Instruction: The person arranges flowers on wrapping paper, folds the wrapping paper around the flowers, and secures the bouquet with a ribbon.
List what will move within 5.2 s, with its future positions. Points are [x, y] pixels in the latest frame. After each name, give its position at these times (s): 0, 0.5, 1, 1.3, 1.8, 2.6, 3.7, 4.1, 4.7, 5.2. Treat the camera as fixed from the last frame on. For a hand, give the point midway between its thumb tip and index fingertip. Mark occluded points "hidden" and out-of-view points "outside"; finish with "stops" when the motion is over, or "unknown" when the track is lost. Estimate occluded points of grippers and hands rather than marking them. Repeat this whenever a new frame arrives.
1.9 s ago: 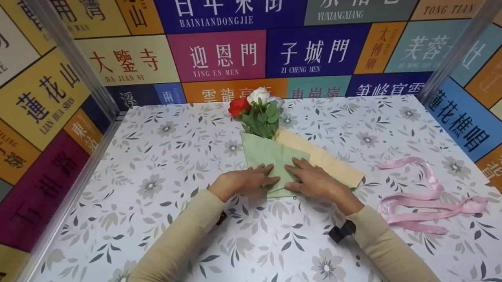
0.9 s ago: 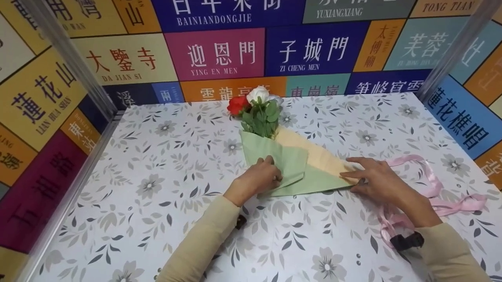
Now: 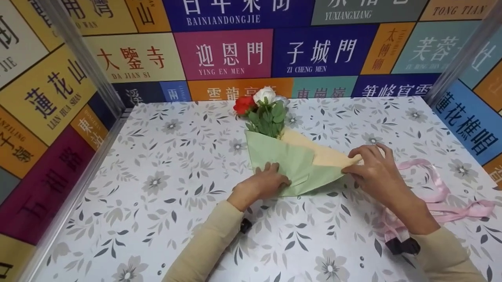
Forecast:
green and peach wrapping paper: [289, 161] [283, 158] [273, 157] [272, 152] [266, 154] [265, 157] stops
left hand: [292, 182] [302, 182] [295, 170] [286, 167] [271, 174] [266, 177] [285, 180] stops
right hand: [350, 168] [324, 151] [296, 140] [300, 135] [289, 161] [283, 163] [283, 168] [292, 163] [289, 166] [294, 157]

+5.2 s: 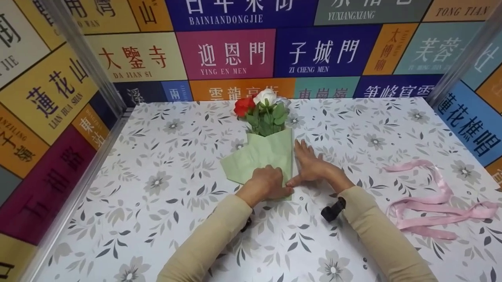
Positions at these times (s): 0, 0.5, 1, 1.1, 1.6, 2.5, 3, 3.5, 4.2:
right hand: [296, 158] [300, 150] [300, 146] [300, 145] [300, 138] [307, 120] [306, 118] [299, 140] [295, 158]

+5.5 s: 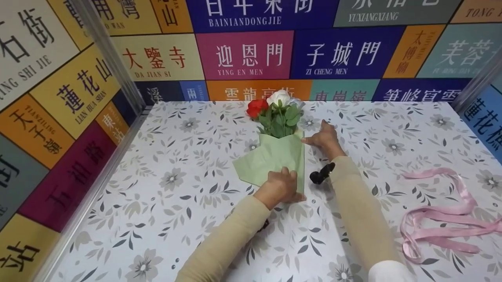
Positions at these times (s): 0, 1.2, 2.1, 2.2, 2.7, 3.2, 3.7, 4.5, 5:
green and peach wrapping paper: [277, 161] [278, 161] [269, 158] [269, 157] [256, 156] [250, 155] [245, 154] [229, 154] [188, 155]
bunch of red and white roses: [276, 112] [276, 112] [274, 109] [273, 109] [269, 109] [265, 109] [262, 109] [247, 109] [198, 111]
pink ribbon: [453, 212] [453, 212] [453, 212] [453, 212] [453, 212] [453, 212] [453, 212] [450, 226] [433, 215]
left hand: [302, 185] [301, 184] [288, 174] [289, 173] [274, 169] unknown
right hand: [318, 126] [321, 123] [340, 150] [350, 155] [399, 170] [439, 192] [443, 200] [438, 205] [438, 198]

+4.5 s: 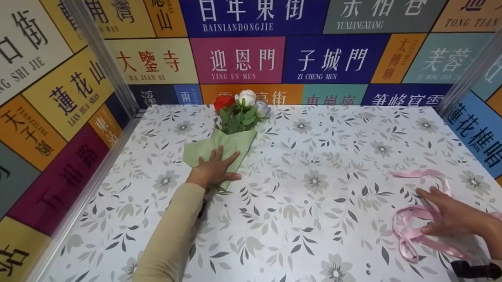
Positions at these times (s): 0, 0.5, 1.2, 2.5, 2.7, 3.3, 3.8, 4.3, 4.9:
green and peach wrapping paper: [222, 155] [182, 156] [155, 154] stops
bunch of red and white roses: [240, 112] [192, 114] [165, 112] stops
pink ribbon: [424, 215] [412, 207] [411, 204] [397, 198] [398, 199] [398, 198] [380, 192] [335, 190] [309, 183]
left hand: [244, 160] [207, 159] [182, 156] [175, 161] [175, 162] [176, 138] [230, 141] [302, 165] [302, 157]
right hand: [423, 204] [423, 198] [426, 196] [405, 183] [404, 185] [404, 184] [388, 171] [341, 166] [311, 163]

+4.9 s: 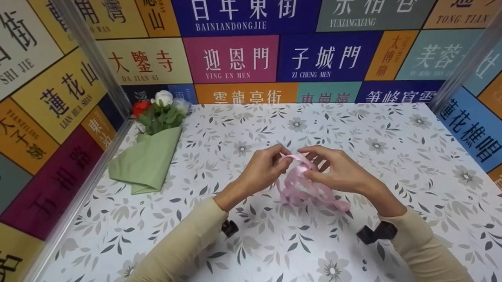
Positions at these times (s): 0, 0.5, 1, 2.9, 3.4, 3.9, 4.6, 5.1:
pink ribbon: [304, 182] [289, 152] [280, 152] [290, 197] stops
left hand: [297, 156] [276, 149] [206, 154] [113, 194] [114, 181] [115, 168] [129, 160] [138, 149]
right hand: [305, 161] [313, 153] [362, 147] unknown

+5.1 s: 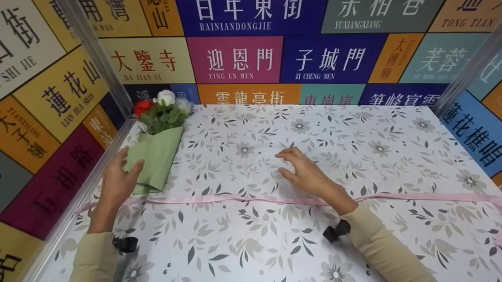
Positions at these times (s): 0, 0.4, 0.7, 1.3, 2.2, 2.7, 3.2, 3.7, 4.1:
green and peach wrapping paper: [152, 159] [153, 160] [154, 159] [153, 158] [156, 158] [164, 160] [172, 161] [187, 150] [209, 144]
bunch of red and white roses: [162, 112] [162, 112] [162, 112] [161, 112] [162, 113] [166, 115] [167, 115] [178, 93] [195, 74]
left hand: [140, 149] [143, 151] [141, 151] [145, 161] [151, 165] [162, 166] [165, 165] [178, 147] [203, 138]
right hand: [283, 159] [237, 162] [210, 162] [188, 160] [177, 159] [173, 160] [185, 160] [201, 148] [225, 141]

